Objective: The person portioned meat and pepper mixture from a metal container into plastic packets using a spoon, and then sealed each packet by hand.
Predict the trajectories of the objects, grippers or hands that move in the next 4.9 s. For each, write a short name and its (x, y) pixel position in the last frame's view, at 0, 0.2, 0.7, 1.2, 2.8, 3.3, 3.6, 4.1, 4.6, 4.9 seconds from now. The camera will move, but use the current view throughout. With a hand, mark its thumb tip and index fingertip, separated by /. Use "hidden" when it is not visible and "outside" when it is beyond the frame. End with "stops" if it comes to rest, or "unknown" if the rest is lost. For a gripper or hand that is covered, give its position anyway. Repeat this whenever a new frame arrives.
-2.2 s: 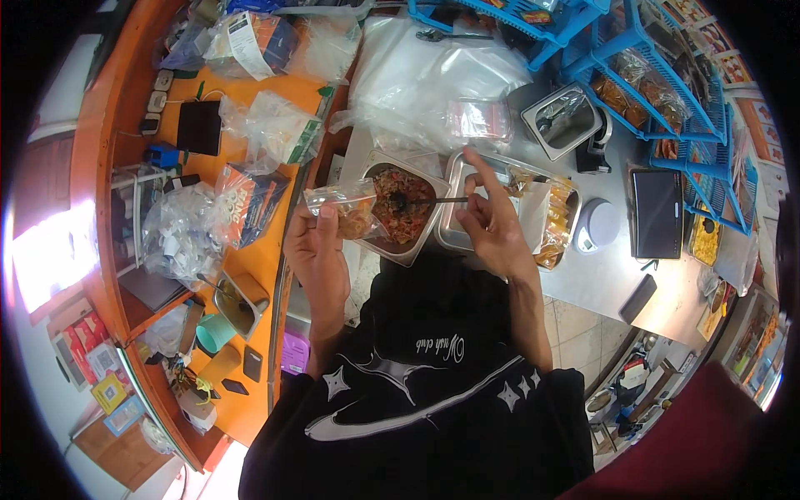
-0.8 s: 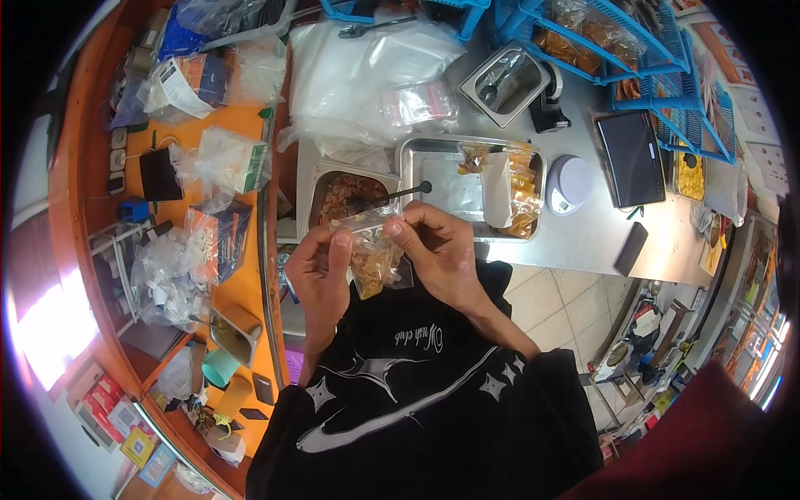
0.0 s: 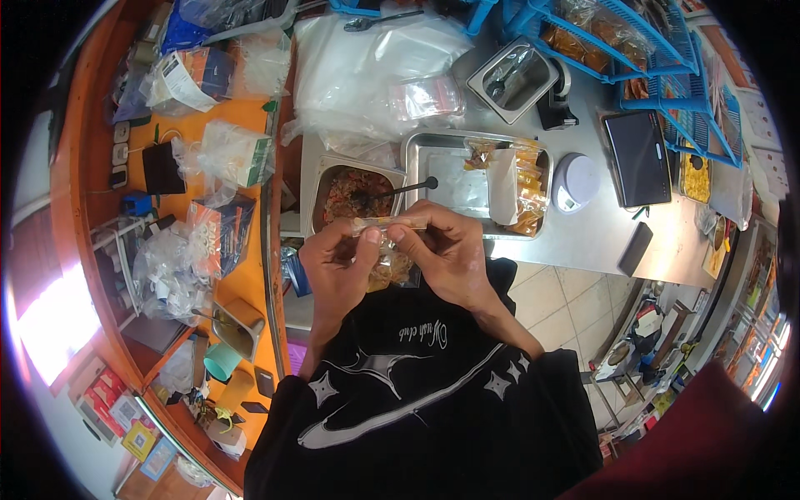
small clear zip packet: (386, 252) (400, 248) (484, 176) (482, 167) stops
small clear zip packet: hidden hidden hidden hidden (358, 232) (363, 250) (358, 262) (366, 253) (367, 257) (316, 260)
left hand: (373, 230)/(375, 230) (385, 225)/(388, 221) (317, 208)/(319, 200) (317, 210)/(319, 205) (337, 225)/(315, 205) (359, 264)/(358, 270) (352, 272)/(344, 278) (372, 291)/(361, 286) (385, 283)/(370, 233) (338, 269)/(316, 232)
right hand: (395, 235)/(390, 229) (410, 229)/(408, 225) (488, 178)/(493, 171) (383, 145)/(380, 141) (383, 243)/(382, 241) (373, 280)/(375, 277) (372, 282)/(382, 280) (380, 253)/(377, 225) (376, 255)/(372, 216) (383, 219)/(379, 195)

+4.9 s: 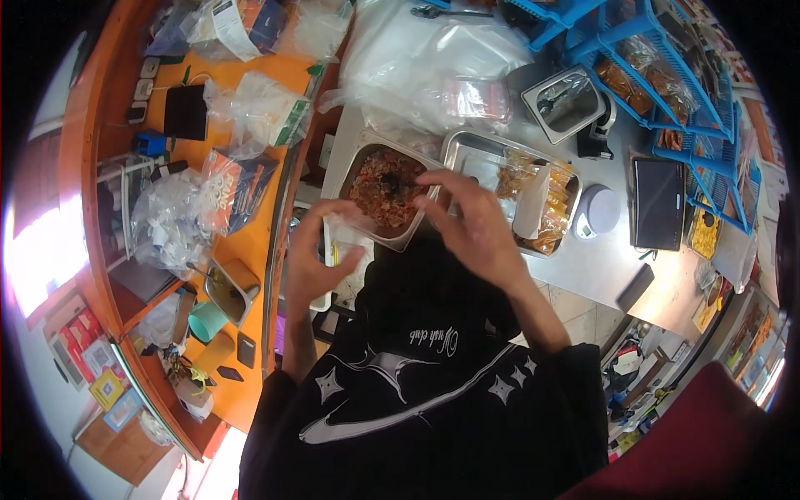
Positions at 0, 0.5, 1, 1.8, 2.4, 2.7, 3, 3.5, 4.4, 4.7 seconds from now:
black long-handled spoon: (405, 186) (428, 179) (423, 192) (416, 199) (413, 205) (403, 202) (406, 195) (439, 184) (448, 197) (451, 204)
small clear zip packet: (344, 234) (323, 233) (339, 240) (334, 239) (330, 236) (331, 237) (312, 234) (342, 217) (390, 216) (396, 217)
left hand: (364, 248)/(350, 205) (333, 241)/(325, 211) (345, 244)/(342, 224) (332, 239)/(337, 221) (332, 236)/(327, 215) (333, 236)/(328, 216) (314, 234)/(309, 216) (344, 229)/(326, 210) (407, 241)/(377, 197) (418, 236)/(392, 194)
right hand: (423, 207)/(425, 181) (413, 186)/(414, 183) (409, 208)/(410, 207) (398, 200)/(407, 196) (394, 212)/(398, 212) (391, 204)/(394, 204) (399, 199)/(401, 194) (455, 185)/(454, 185) (470, 204)/(472, 191) (470, 201)/(472, 197)

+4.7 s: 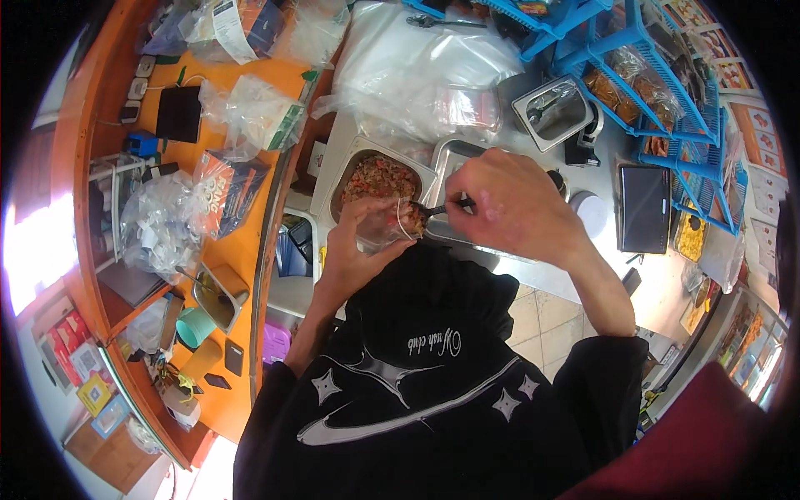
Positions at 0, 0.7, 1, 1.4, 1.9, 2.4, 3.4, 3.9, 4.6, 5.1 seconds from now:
black long-handled spoon: (441, 209) (421, 211) (421, 224) (433, 224) (443, 230) (433, 215) (420, 217) (432, 197) (425, 188) (425, 188)
small clear zip packet: (386, 222) (386, 207) (395, 211) (398, 212) (395, 217) (378, 214) (344, 219) (348, 212) (354, 211) (378, 222)
left hand: (408, 241)/(383, 199) (409, 221)/(378, 183) (423, 213)/(397, 195) (420, 215)/(400, 202) (417, 217)/(400, 202) (397, 216)/(378, 202) (355, 219)/(333, 188) (363, 222)/(342, 199) (350, 209)/(350, 192) (348, 210)/(357, 206)
right hand: (460, 206)/(462, 202) (443, 250)/(435, 227) (444, 256)/(429, 226) (447, 247)/(433, 223) (458, 250)/(448, 232) (451, 226)/(450, 220) (430, 221)/(432, 214) (443, 207)/(445, 199) (379, 222)/(381, 208) (402, 207)/(396, 202)

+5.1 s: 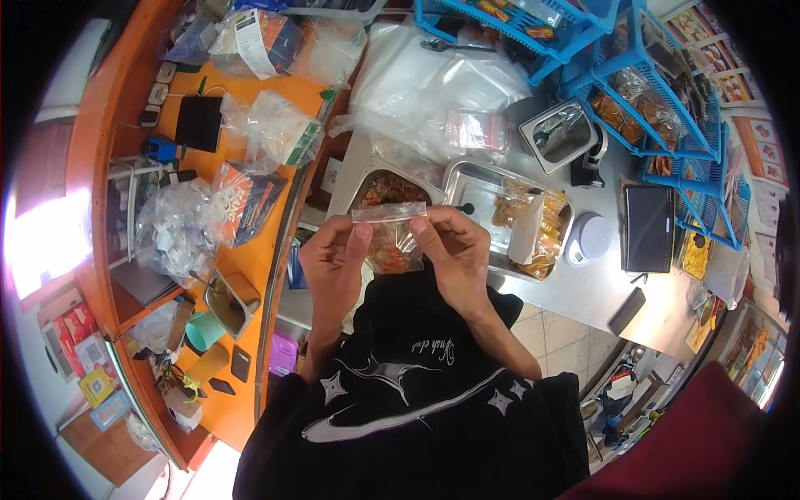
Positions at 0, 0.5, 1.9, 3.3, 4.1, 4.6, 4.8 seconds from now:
small clear zip packet: (390, 239) (395, 250) (511, 215) (520, 206) stops
small clear zip packet: hidden hidden hidden hidden (484, 132) (503, 130) (516, 138)
left hand: (363, 226)/(371, 223) (362, 229)/(368, 233) (414, 228)/(417, 224) (474, 151)/(489, 110) (475, 143)/(494, 104) (472, 143)/(485, 96) (476, 138)/(485, 90)
right hand: (413, 225)/(407, 220) (413, 237)/(410, 231) (506, 228)/(522, 200) (493, 135)/(496, 137) (465, 139)/(472, 138) (502, 142)/(509, 140) (523, 149)/(526, 147)

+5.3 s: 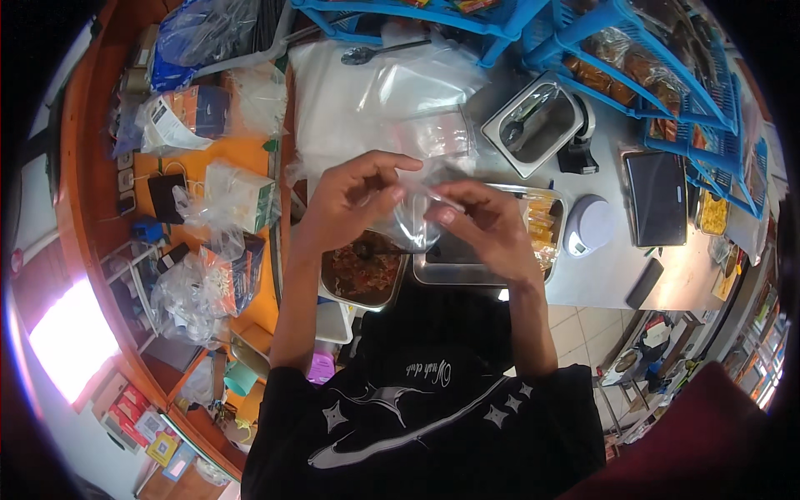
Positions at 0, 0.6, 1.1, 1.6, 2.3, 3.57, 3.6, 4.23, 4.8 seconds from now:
black long-handled spoon: (375, 255) (375, 255) (375, 255) (375, 255) (375, 255) hidden hidden (371, 271) (367, 250)
small clear zip packet: (419, 210) (429, 209) (432, 229) (397, 262) (387, 284) (399, 315) (398, 316) (283, 282) (300, 291)
left hand: (402, 195)/(411, 169) (401, 197)/(399, 157) (409, 271)/(402, 261) (387, 286)/(379, 283) (383, 298)/(371, 295) (408, 332)/(405, 303) (408, 333)/(406, 306) (303, 292)/(281, 266) (308, 293)/(301, 273)
right hand: (437, 213)/(432, 187) (441, 227)/(441, 224) (412, 271)/(418, 272) (398, 296)/(401, 293) (395, 307)/(404, 302) (404, 313)/(407, 273) (403, 312)/(407, 272) (380, 251)/(374, 241) (391, 254)/(386, 245)

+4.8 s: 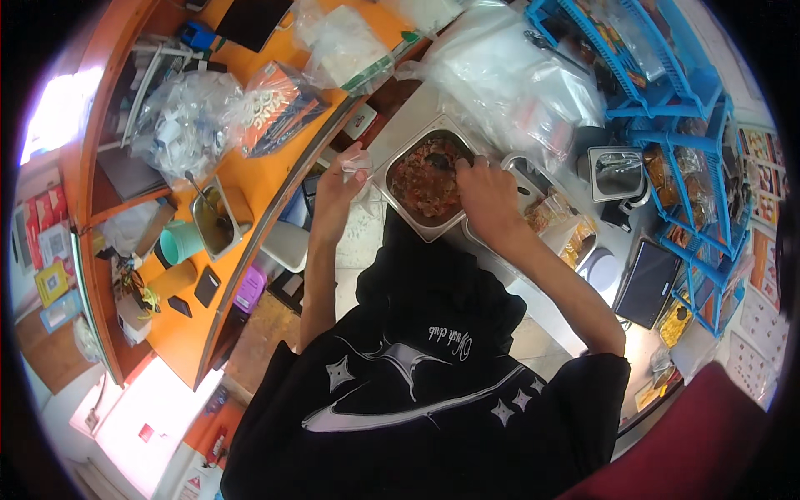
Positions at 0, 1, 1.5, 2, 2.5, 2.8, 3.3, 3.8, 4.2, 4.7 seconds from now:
black long-handled spoon: (459, 169) (448, 189) (471, 188) (473, 193) (480, 185) (485, 198) (507, 202) (517, 210) (526, 213) (522, 204)
small clear zip packet: (354, 166) (373, 173) (347, 168) (351, 167) (348, 165) (355, 167) (409, 183) (440, 192) (464, 209) (481, 201)
left hand: (366, 171)/(365, 151) (360, 165)/(379, 145) (346, 170)/(352, 144) (352, 171)/(356, 140) (358, 176)/(352, 143) (369, 182)/(355, 142) (419, 204)/(415, 159) (448, 218)/(455, 160) (469, 239)/(480, 179) (482, 226)/(491, 161)
right hand: (467, 189)/(465, 180) (441, 195)/(441, 190) (477, 196)/(480, 189) (482, 200)/(480, 194) (492, 196)/(489, 187) (497, 205)/(493, 196) (525, 212)/(520, 206) (544, 224)/(544, 214) (552, 219)/(555, 211) (531, 212)/(540, 199)

